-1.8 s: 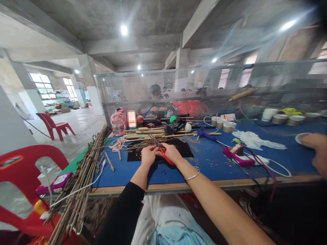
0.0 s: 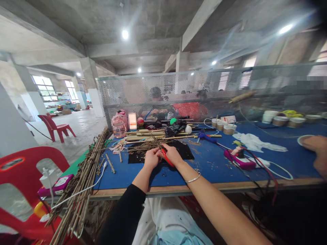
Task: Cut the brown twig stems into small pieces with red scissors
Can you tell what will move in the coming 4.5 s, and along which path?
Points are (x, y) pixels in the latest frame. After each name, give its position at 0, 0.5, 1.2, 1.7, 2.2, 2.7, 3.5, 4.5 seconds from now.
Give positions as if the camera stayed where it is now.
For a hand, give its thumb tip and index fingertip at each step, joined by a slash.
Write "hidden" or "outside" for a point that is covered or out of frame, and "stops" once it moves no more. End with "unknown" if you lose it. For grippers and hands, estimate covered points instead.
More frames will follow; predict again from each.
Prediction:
left hand: (162, 149)/(164, 151) (161, 149)/(161, 146) (160, 148)/(161, 147) (159, 148)/(158, 145) (160, 149)/(159, 146) stops

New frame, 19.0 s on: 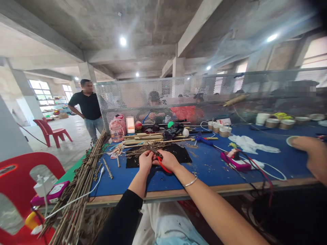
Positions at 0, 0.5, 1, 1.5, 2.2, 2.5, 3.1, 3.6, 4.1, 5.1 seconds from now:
red-handled scissors: (160, 161) (161, 161) (161, 161) (161, 161) (161, 160) (162, 160) (162, 161) (162, 160) (165, 154) (166, 152)
left hand: (155, 150)/(155, 152) (156, 150)/(156, 152) (156, 150)/(155, 152) (156, 151)/(155, 154) (156, 150)/(155, 152) (155, 150)/(155, 150) (154, 151)/(156, 152) (153, 151)/(155, 152) (160, 156)/(162, 160) (160, 155)/(161, 158)
right hand: (153, 162)/(155, 155) (153, 162)/(156, 150) (154, 161)/(155, 153) (154, 162)/(156, 153) (154, 162)/(155, 153) (155, 161)/(156, 153) (155, 162)/(155, 153) (155, 160)/(156, 151) (160, 153)/(159, 146) (160, 151)/(160, 145)

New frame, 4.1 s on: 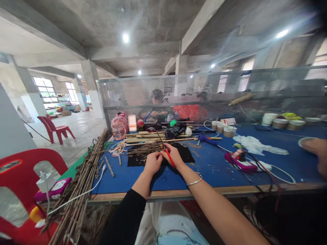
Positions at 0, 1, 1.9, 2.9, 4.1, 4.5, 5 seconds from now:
red-handled scissors: (168, 153) (168, 151) (163, 159) stops
left hand: (162, 155)/(164, 160) (162, 154)/(164, 157) (155, 150)/(157, 149) (154, 149)/(155, 149) (154, 150)/(156, 150) (153, 150)/(155, 153) (153, 149)/(156, 149)
right hand: (162, 152)/(161, 145) (162, 150)/(162, 144) (155, 159)/(157, 149) stops

